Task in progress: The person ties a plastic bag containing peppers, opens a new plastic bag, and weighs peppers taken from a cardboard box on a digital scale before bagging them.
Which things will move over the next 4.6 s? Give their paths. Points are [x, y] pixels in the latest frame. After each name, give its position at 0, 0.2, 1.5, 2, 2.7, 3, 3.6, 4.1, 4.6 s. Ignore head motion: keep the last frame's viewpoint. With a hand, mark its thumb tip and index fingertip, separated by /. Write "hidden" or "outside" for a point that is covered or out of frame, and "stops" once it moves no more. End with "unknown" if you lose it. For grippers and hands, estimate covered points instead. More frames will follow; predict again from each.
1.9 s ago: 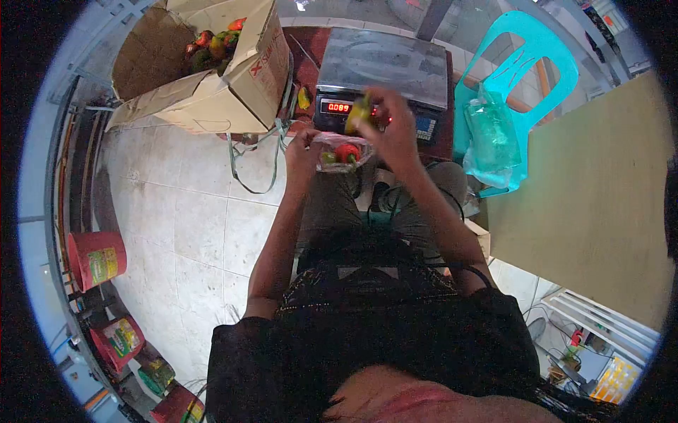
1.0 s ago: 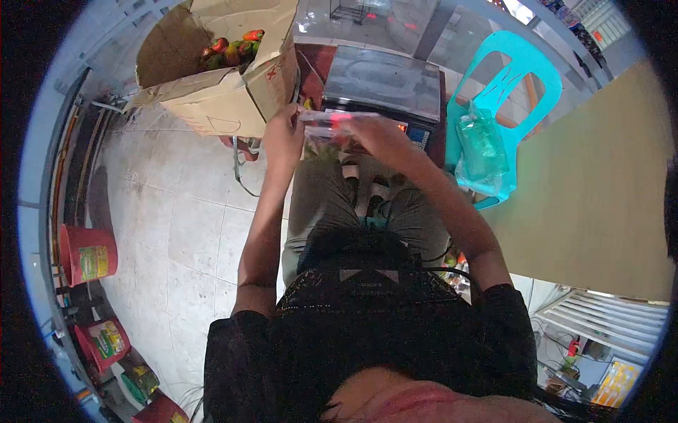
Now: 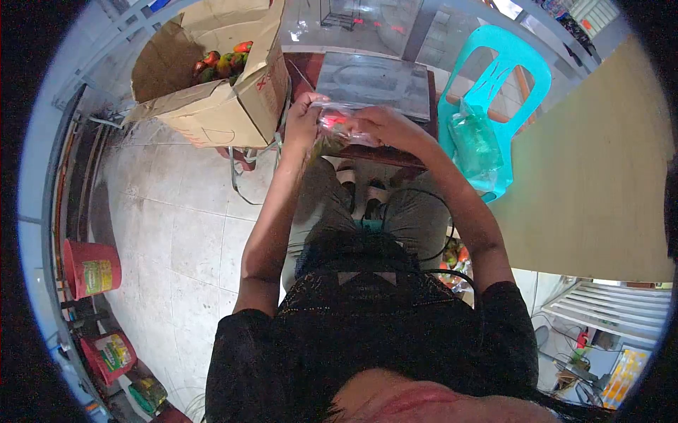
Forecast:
clear plastic bag of peppers: [333, 133] [333, 135] [348, 149] [347, 164] [370, 158] [344, 158] [356, 155] [349, 159] [363, 164]
green peppers: [323, 147] [324, 149] [339, 162] [332, 162] [323, 162] [318, 162] [331, 160] [323, 167] hidden
left hand: [320, 102]/[327, 101] [328, 102]/[336, 99] [333, 110]/[341, 106] [385, 166]/[383, 146] [367, 138]/[374, 132] [375, 139]/[373, 127] [387, 134]/[385, 127] [364, 132]/[362, 121] [366, 145]/[367, 142]
right hand: [360, 135]/[355, 131] [334, 132]/[332, 125] [357, 120]/[360, 108] [346, 146]/[347, 133] [372, 126]/[372, 110] [378, 111]/[375, 96] [397, 79]/[386, 94] [432, 88]/[428, 70] [427, 84]/[425, 81]

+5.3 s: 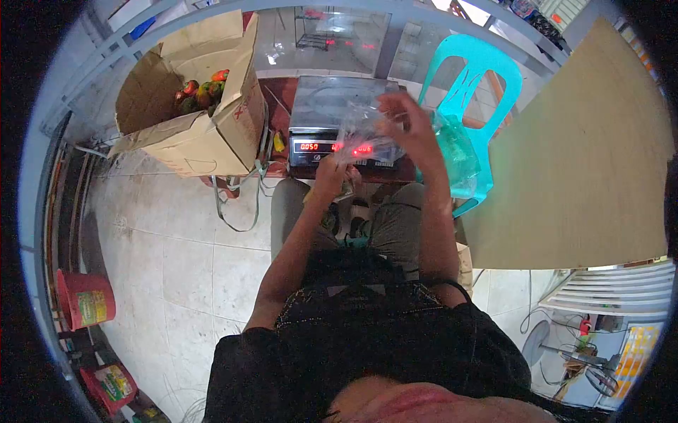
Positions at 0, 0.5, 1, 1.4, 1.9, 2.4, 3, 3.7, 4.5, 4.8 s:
clear plastic bag of peppers: [341, 184] [338, 184] [324, 193] [341, 193] [338, 195] [334, 188] [348, 196] [346, 195] [371, 150] [362, 152]
green peppers: hidden hidden [304, 201] hidden hidden hidden hidden [334, 199] [375, 161] [365, 159]
left hand: [349, 167]/[350, 154] [346, 161]/[344, 156] [351, 174]/[345, 176] [342, 182]/[341, 169] [337, 181]/[337, 177] [338, 175]/[338, 163] [348, 181]/[351, 167] [346, 180]/[347, 177] [355, 124]/[356, 130] [339, 130]/[334, 137]
right hand: [378, 117]/[384, 115] [384, 143]/[384, 132] [384, 139]/[384, 125] [356, 181]/[349, 166] [350, 190]/[350, 179] [389, 177]/[386, 171] [356, 175]/[352, 157] [366, 182]/[370, 180] [355, 168]/[352, 159] [351, 171]/[347, 179]

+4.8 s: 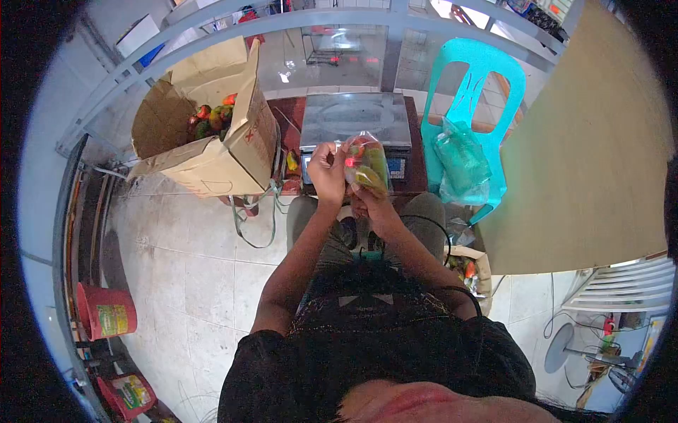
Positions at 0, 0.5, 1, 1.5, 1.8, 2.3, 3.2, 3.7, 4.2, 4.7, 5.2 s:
clear plastic bag of peppers: [366, 167] [367, 190] [402, 207] [377, 155] [411, 197] [380, 165] [377, 157] [359, 193] [386, 209] [358, 165] [365, 189]
green peppers: [370, 173] [356, 201] [390, 217] [412, 211] [424, 209] [407, 193] [383, 170] [393, 187] [405, 207] hidden hidden
left hand: [342, 147]/[338, 154] [366, 176]/[362, 169] [410, 180]/[412, 166] [371, 152]/[371, 147] [388, 178]/[388, 167] [355, 157]/[351, 159] [354, 157]/[355, 162] [355, 175]/[352, 174] [375, 171]/[376, 168] [345, 169]/[347, 172] [360, 168]/[357, 170]
right hand: [357, 186]/[353, 194] [392, 161]/[391, 154] [405, 152]/[393, 154] [391, 172]/[391, 186] [404, 158]/[396, 153] [358, 182]/[353, 192] [363, 172]/[352, 179] [363, 176]/[367, 172] [380, 168]/[373, 171] [354, 183]/[349, 188] [366, 162]/[368, 169]

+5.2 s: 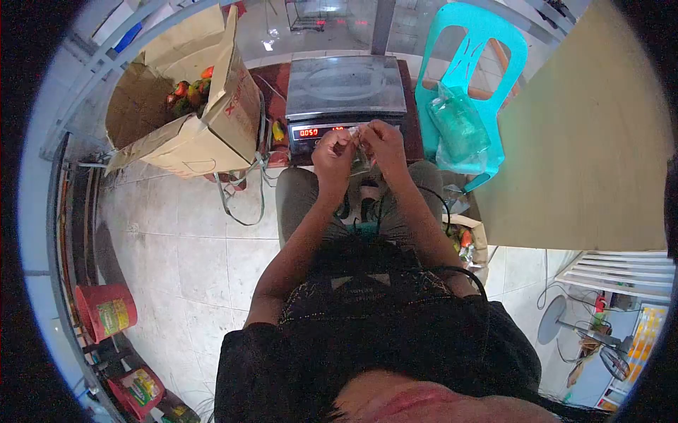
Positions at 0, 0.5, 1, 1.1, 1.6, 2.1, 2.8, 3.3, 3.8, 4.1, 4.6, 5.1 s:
clear plastic bag of peppers: [360, 160] [363, 149] [365, 156] [367, 163] [357, 164] [361, 168] [346, 172] [350, 183] [357, 186] [365, 189] [370, 189] [425, 132]
green peppers: hidden hidden hidden hidden hidden hidden hidden hidden hidden hidden [362, 188] [419, 126]
left hand: [353, 138]/[350, 139] [357, 133]/[355, 122] [361, 144]/[360, 125] [360, 145]/[359, 129] [347, 138]/[343, 134] [350, 145]/[347, 139] [340, 138]/[342, 136] [349, 164]/[345, 152] [355, 163]/[357, 156] [359, 167]/[360, 165] [367, 157]/[374, 167] [318, 119]/[333, 117]
right hand: [360, 130]/[362, 138] [363, 118]/[368, 115] [365, 125]/[368, 117] [365, 127]/[370, 121] [353, 138]/[358, 130] [358, 138]/[363, 132] [346, 147]/[350, 146] [344, 156]/[351, 156] [358, 151]/[362, 152] [363, 149]/[365, 153] [374, 196]/[369, 164] [453, 144]/[444, 127]

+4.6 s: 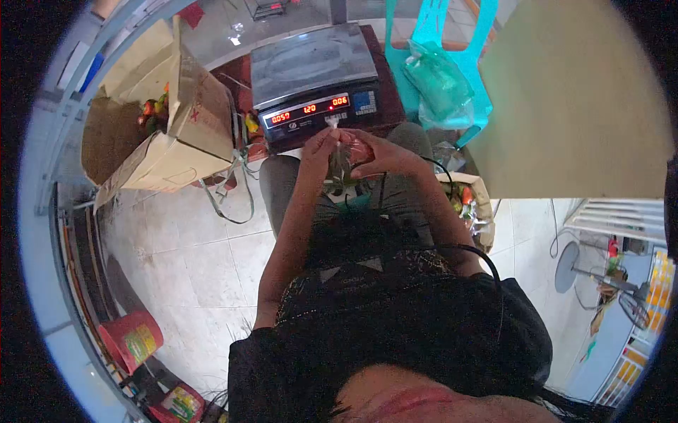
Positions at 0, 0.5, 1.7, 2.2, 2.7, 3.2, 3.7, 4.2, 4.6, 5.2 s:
clear plastic bag of peppers: [347, 164] [396, 93] [469, 223] hidden hidden hidden hidden hidden hidden hidden
green peppers: [339, 165] [388, 88] hidden hidden hidden hidden hidden hidden hidden hidden
left hand: [337, 132]/[347, 140] [276, 105]/[292, 98] [295, 152]/[309, 144] [295, 152]/[310, 143] [304, 142]/[319, 141] [298, 146]/[311, 140] [302, 147]/[314, 142] stops
right hand: [353, 171]/[343, 138] [428, 100]/[416, 84] [467, 210]/[478, 212] [464, 113]/[465, 108] [432, 102]/[436, 95] [455, 93]/[452, 93] [434, 92]/[436, 87] [442, 66]/[446, 65] [440, 67]/[443, 67] [432, 102]/[433, 93]

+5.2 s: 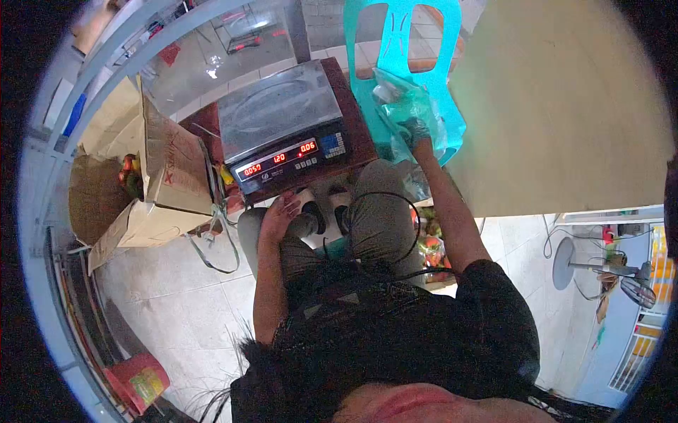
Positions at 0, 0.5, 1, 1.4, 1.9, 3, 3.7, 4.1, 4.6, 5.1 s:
empty clear plastic bag: hidden hidden hidden hidden [418, 137] [357, 107] [308, 169] [280, 196] [263, 200] [247, 202]
greenish pack of plastic bags: [408, 114] [409, 116] [411, 121] [411, 121] [422, 115] [410, 116] [399, 132] stops
left hand: [280, 198]/[290, 193] [282, 196]/[292, 193] [282, 197]/[291, 191] [330, 170]/[337, 167] [416, 140]/[411, 132] [285, 85]/[302, 78] [235, 153]/[250, 147] [240, 181]/[253, 180] [190, 186]/[214, 171] [169, 186]/[178, 186]
right hand: [403, 133]/[403, 123] [429, 126]/[425, 124] [458, 133]/[453, 130] [451, 136]/[443, 131] [427, 139]/[418, 133] [399, 139]/[405, 128] [371, 155]/[381, 115] [277, 144]/[279, 147] [273, 147]/[279, 154] [299, 189]/[305, 182]

